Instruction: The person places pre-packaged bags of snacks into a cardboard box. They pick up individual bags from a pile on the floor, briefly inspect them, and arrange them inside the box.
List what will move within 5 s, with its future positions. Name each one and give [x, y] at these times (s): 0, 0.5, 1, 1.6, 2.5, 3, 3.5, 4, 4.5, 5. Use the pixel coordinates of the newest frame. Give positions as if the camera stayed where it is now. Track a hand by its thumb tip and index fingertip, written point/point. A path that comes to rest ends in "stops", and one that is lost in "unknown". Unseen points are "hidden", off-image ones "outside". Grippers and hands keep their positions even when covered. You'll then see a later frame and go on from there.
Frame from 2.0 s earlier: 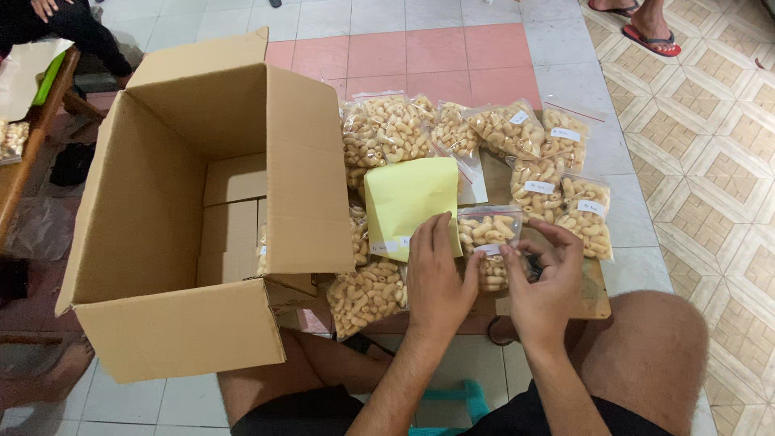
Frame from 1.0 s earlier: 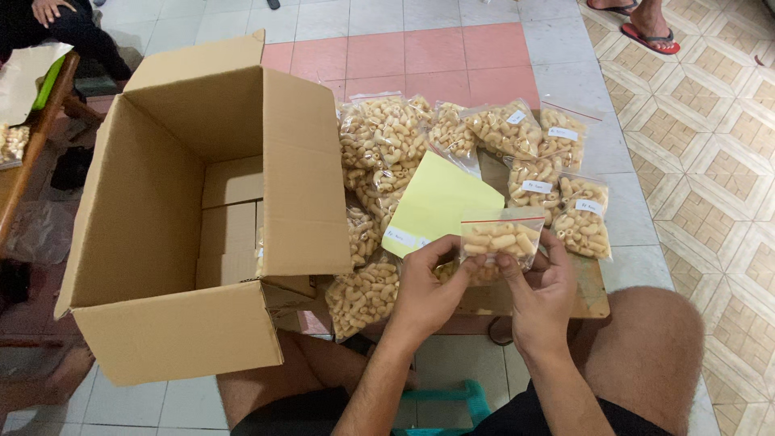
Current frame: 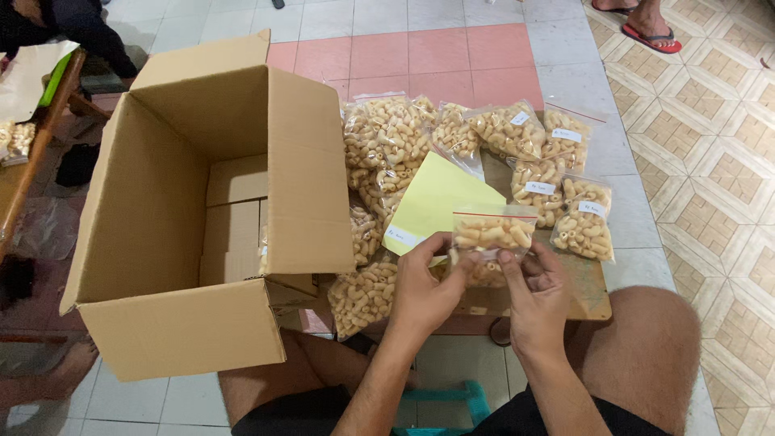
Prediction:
small labeled snack bag: [490, 247] [493, 252] [496, 250] [503, 253] [511, 279] [514, 284] [525, 282] [521, 274] [516, 253] [503, 251]
left hand: [479, 251]/[473, 244] [464, 254]/[471, 256] [482, 261]/[472, 259] [491, 258]/[482, 248] [496, 251]/[502, 253] [502, 264]/[514, 261] [515, 264]/[517, 260] [516, 260]/[511, 256] [490, 231]/[491, 233] [462, 233]/[468, 234]
right hand: [502, 250]/[515, 233] [503, 252]/[521, 235] [504, 256]/[520, 239] [506, 260]/[518, 238] [526, 261]/[543, 243] [524, 264]/[517, 264] [532, 265]/[526, 264] [538, 259]/[535, 257] [550, 241]/[541, 241] [551, 233]/[533, 231]

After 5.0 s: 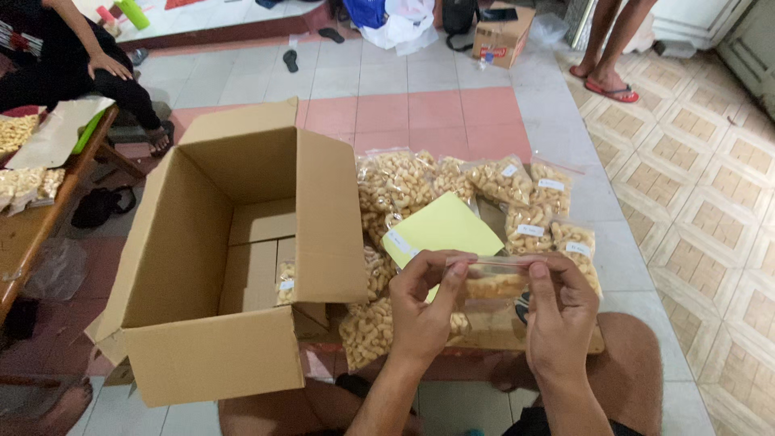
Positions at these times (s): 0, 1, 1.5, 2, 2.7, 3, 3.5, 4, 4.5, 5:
open cardboard box: [234, 254] [234, 254] [234, 254] [234, 254] [222, 257] [221, 250] [228, 230] [229, 232] [238, 233] [242, 239]
small labeled snack bag: [496, 280] [289, 312] [237, 285] [228, 280] [251, 212] [216, 185] [238, 278] [246, 287] stops
left hand: [461, 264]/[466, 265] [283, 310]/[282, 316] [236, 284]/[243, 287] [219, 273]/[232, 281] [219, 292]/[218, 302] [188, 299]/[195, 319] [193, 296]/[207, 311] [195, 295]/[207, 310] [196, 299]/[206, 315] [208, 316]/[215, 300]
right hand: [536, 265]/[521, 264] [297, 320]/[334, 234] [230, 352]/[228, 268] [235, 340]/[209, 295] [264, 262]/[255, 234] [227, 228]/[228, 195] [241, 294]/[252, 281] [279, 278]/[263, 295] [233, 254]/[240, 253] [320, 307]/[299, 264]

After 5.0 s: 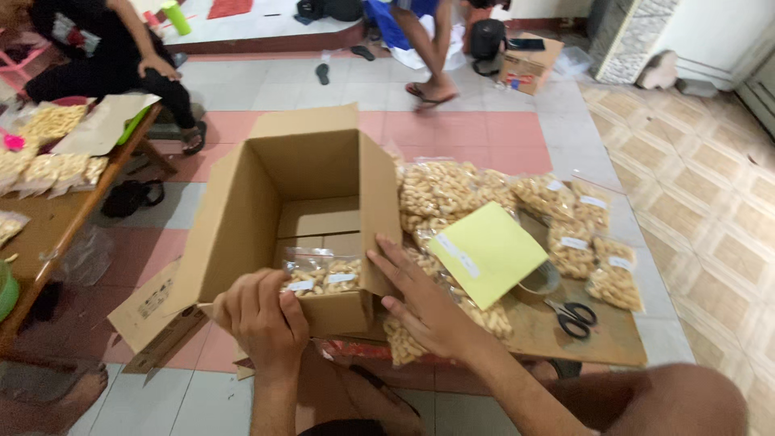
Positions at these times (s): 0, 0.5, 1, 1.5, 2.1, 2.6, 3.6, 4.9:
small labeled snack bag: [615, 272] [615, 272] [623, 270] [541, 260] [533, 262] [534, 268] [526, 264] [526, 264]
left hand: [287, 294]/[286, 281] [435, 370]/[425, 340] [535, 340]/[545, 325] [532, 278]/[523, 256] [531, 272]/[515, 260] [534, 273]/[518, 266] [522, 267]/[509, 263] [525, 271]/[512, 264]
right hand: [386, 295]/[370, 253] [595, 271]/[599, 256] [623, 279]/[658, 260] [550, 286]/[588, 256] [551, 279]/[569, 252] [541, 281]/[569, 253] [549, 272]/[559, 252] [545, 273]/[557, 251]

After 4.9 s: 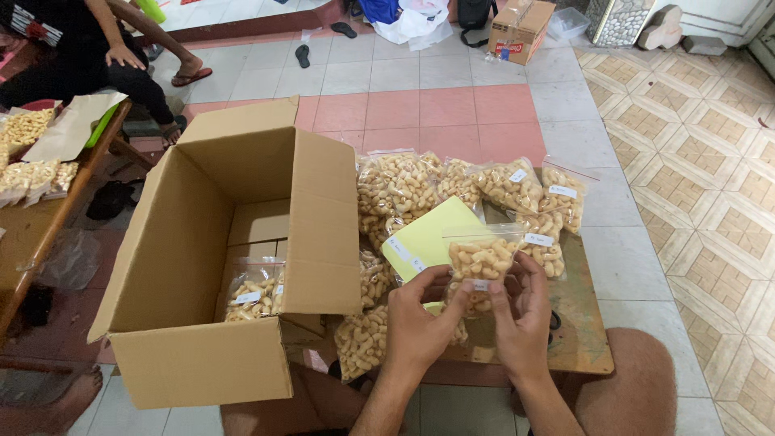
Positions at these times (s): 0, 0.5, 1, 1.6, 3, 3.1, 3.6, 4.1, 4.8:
open cardboard box: [229, 252] [229, 252] [229, 252] [229, 252] [229, 252] [229, 252] [221, 257] [226, 229] [217, 226]
small labeled snack bag: [482, 269] [478, 270] [478, 270] [471, 272] [470, 283] [466, 284] [486, 263] [389, 212] [294, 288]
left hand: [469, 285]/[459, 275] [465, 285]/[456, 271] [454, 281]/[453, 269] [448, 282]/[445, 268] [428, 318]/[435, 288] [422, 329]/[425, 284] [179, 324]/[182, 311] [178, 317]/[203, 320] [175, 314]/[200, 318]
right hand: [496, 283]/[513, 255] [496, 284]/[511, 256] [505, 282]/[511, 256] [499, 280]/[507, 255] [492, 290]/[504, 254] [494, 289]/[505, 255] [502, 259]/[510, 238] [383, 207]/[397, 170] [282, 302]/[278, 309]

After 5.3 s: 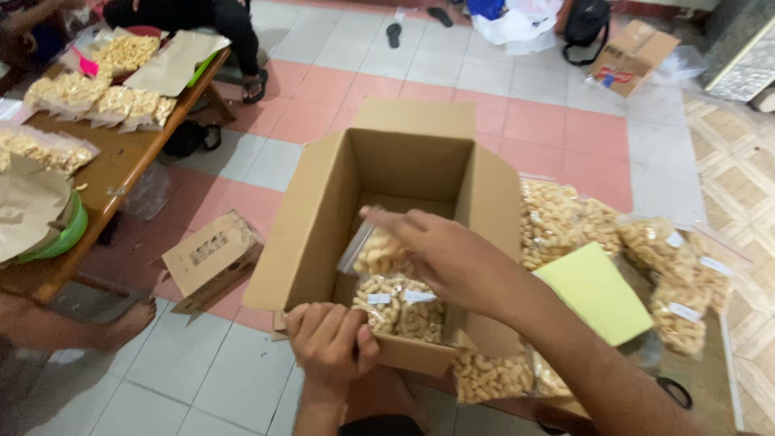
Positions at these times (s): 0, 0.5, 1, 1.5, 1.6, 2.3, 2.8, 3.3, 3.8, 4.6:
open cardboard box: [394, 236] [402, 268] stops
small labeled snack bag: [379, 251] [534, 308] [659, 370] [635, 362] [635, 365] [625, 357] [624, 358] [628, 359] [618, 346] [623, 346]
left hand: [365, 326]/[362, 325] [423, 332]/[422, 320] [641, 391]/[617, 347] [637, 377]/[624, 346] [637, 377]/[626, 345] [624, 376]/[620, 348] [614, 375]/[618, 347] [618, 377]/[622, 347] [610, 362]/[604, 333] [612, 364]/[602, 338]
right hand: [419, 265]/[365, 215] [545, 322]/[579, 258] [660, 385]/[726, 324] [645, 371]/[687, 326] [646, 369]/[685, 326] [641, 363]/[671, 320] [640, 363]/[671, 322] [638, 364]/[671, 323] [632, 355]/[657, 321] [633, 352]/[665, 323]

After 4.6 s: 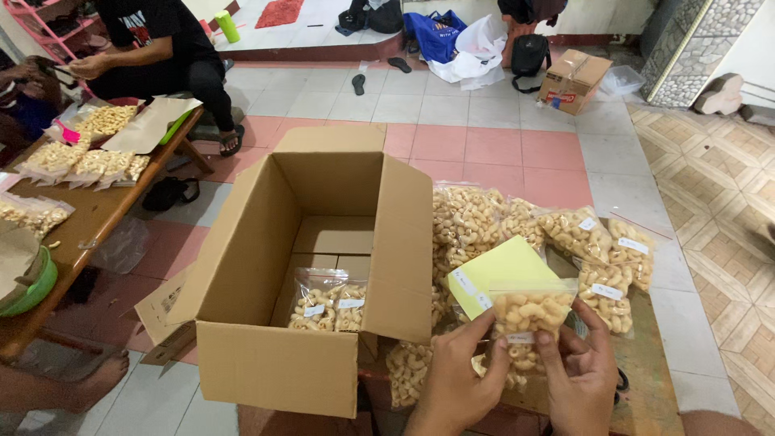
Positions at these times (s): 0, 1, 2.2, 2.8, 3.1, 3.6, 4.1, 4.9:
open cardboard box: [310, 266] [310, 266] [310, 266] [310, 266] [309, 258] [306, 248] [299, 255] [302, 254]
small labeled snack bag: [528, 327] [538, 339] [549, 350] [446, 304] [262, 229] [256, 285] [247, 293] [243, 287]
left hand: [506, 341]/[502, 319] [510, 346]/[500, 315] [518, 353]/[503, 322] [276, 338]/[281, 315] [245, 338]/[258, 328] [255, 333]/[267, 331] [250, 332]/[263, 328] [247, 329]/[260, 325]
right hand: [543, 334]/[574, 303] [541, 338]/[567, 306] [556, 340]/[574, 310] [514, 295]/[541, 248] [356, 249]/[365, 200] [301, 299]/[315, 270] [314, 313]/[305, 277] [346, 310]/[321, 304]

